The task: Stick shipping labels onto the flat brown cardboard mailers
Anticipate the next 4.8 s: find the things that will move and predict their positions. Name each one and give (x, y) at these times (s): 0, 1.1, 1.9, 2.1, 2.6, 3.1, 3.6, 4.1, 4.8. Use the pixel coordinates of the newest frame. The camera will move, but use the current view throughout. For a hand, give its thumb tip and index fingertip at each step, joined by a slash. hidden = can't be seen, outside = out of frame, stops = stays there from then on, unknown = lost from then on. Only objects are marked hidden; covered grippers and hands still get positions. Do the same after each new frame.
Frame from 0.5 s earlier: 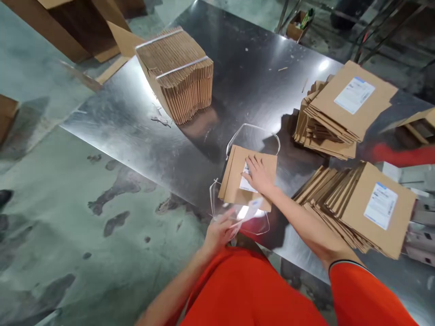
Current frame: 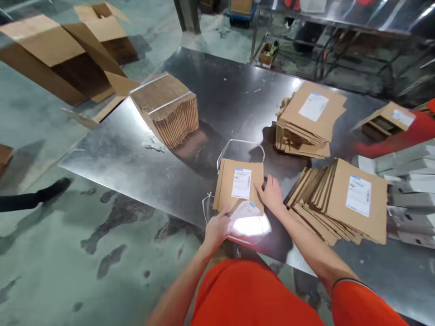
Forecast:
strip of white shipping labels: hidden (261, 249) (233, 210) (232, 235) (239, 211) (235, 215) (262, 232) (251, 234) (237, 211)
flat brown cardboard mailer: (241, 187) (359, 203) (359, 203) (359, 203) (359, 203) (359, 203) hidden hidden hidden
flat brown cardboard mailer: hidden (237, 186) (237, 186) (237, 186) (237, 186) (253, 183) (371, 203) stops
white shipping label: (241, 183) (362, 197) (362, 197) (362, 197) (362, 197) (362, 197) hidden hidden hidden
white shipping label: hidden (264, 235) (237, 183) (237, 184) (236, 186) (251, 183) (373, 197) stops
white shipping label: hidden hidden hidden hidden hidden hidden (266, 222) (251, 227) (238, 183)
right hand: (255, 184)/(263, 175) (264, 231)/(263, 236) (240, 179)/(241, 169) (239, 180)/(238, 166) (237, 194)/(236, 183) (277, 191)/(279, 182) (327, 220)/(336, 197) (253, 223)/(255, 227) (242, 181)/(244, 172)

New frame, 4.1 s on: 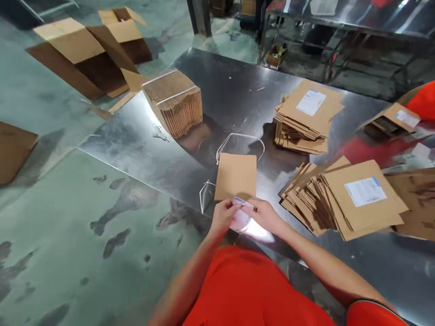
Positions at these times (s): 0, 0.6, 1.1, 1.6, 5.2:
strip of white shipping labels: (241, 216) (232, 199) (227, 225) (234, 202) (277, 203)
flat brown cardboard mailer: (236, 177) (236, 177) (236, 177) (236, 177) (380, 206)
white shipping label: (242, 209) (236, 174) (236, 175) (237, 176) (380, 199)
left hand: (241, 205)/(238, 209) (229, 214)/(230, 214) (224, 232)/(224, 238) (221, 203)/(223, 208) (280, 206)/(275, 206)
right hand: (243, 206)/(246, 210) (238, 171)/(241, 163) (237, 172)/(236, 159) (227, 194)/(222, 185) (404, 179)/(398, 171)

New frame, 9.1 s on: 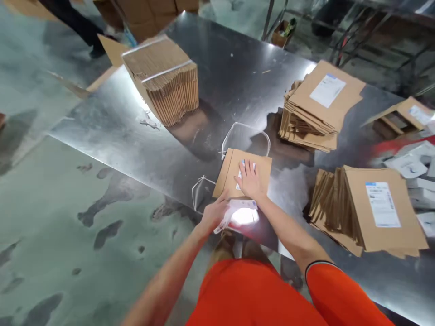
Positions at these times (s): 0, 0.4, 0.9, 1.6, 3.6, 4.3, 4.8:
strip of white shipping labels: (235, 214) (243, 213) (262, 228) (264, 236) (236, 202) (271, 227) (256, 226)
flat brown cardboard mailer: (246, 175) (254, 183) (395, 204) (403, 216) (403, 216) hidden hidden
flat brown cardboard mailer: hidden hidden (250, 186) (250, 186) (259, 178) (396, 208) (396, 208)
white shipping label: (245, 176) (251, 179) (392, 200) (397, 210) (397, 210) hidden hidden
white shipping label: hidden hidden (256, 212) (260, 225) (258, 175) (396, 203) (396, 203)
white shipping label: hidden hidden hidden hidden (240, 187) (274, 213) (257, 219)
left hand: (227, 208)/(228, 212) (232, 211)/(232, 216) (263, 236)/(257, 232) (264, 225)/(255, 229) (236, 207)/(233, 206) (265, 237)/(260, 241) (252, 215)/(243, 227)
right hand: (235, 177)/(238, 165) (267, 190)/(268, 186) outside unknown

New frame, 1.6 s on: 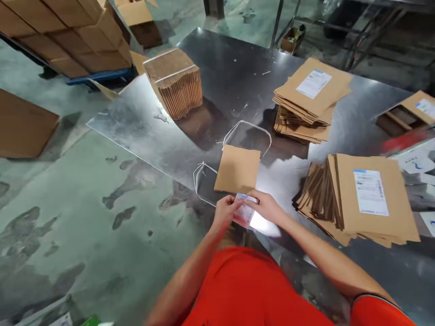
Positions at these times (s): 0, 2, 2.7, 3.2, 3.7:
strip of white shipping labels: (244, 209) (224, 182) (250, 202) (239, 202) (237, 191)
flat brown cardboard mailer: (238, 170) (248, 164) (376, 193) stops
white shipping label: (245, 205) (248, 162) (375, 187) stops
white shipping label: hidden (228, 169) (255, 191) (240, 197) (239, 165)
left hand: (243, 199)/(238, 205) (222, 184)/(222, 187) (242, 208)/(240, 214) (236, 193)/(228, 203) (233, 199)/(232, 206)

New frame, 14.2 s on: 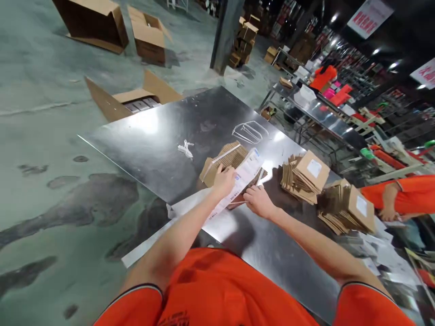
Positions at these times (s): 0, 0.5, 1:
strip of white shipping labels: (235, 184) (232, 182) (240, 176)
strapped bundle of cardboard mailers: (230, 172) (239, 176) (240, 177)
white plastic strap loop: (247, 195) (276, 200) (324, 208)

